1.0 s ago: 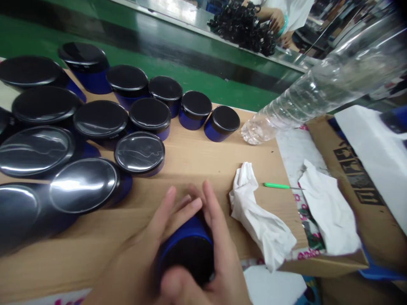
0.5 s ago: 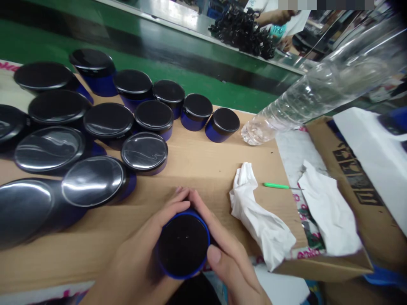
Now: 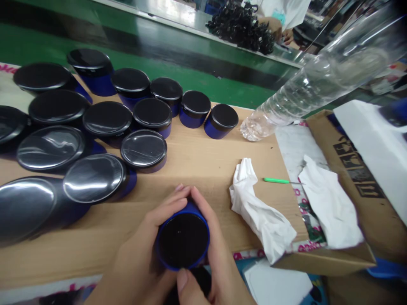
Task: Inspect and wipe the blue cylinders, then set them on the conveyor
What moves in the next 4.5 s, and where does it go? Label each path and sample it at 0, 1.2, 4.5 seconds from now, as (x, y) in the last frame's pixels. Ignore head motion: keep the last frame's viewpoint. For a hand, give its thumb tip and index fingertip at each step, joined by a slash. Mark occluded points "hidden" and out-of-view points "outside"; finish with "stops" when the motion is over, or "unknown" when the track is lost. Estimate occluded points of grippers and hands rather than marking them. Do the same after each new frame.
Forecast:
blue cylinder with black cap: (183, 237) (192, 276) (195, 251)
left hand: (187, 253)/(181, 203) (158, 238)/(187, 223) (129, 283)/(187, 198)
right hand: (181, 272)/(194, 192) outside/(212, 210) (202, 227)/(206, 178)

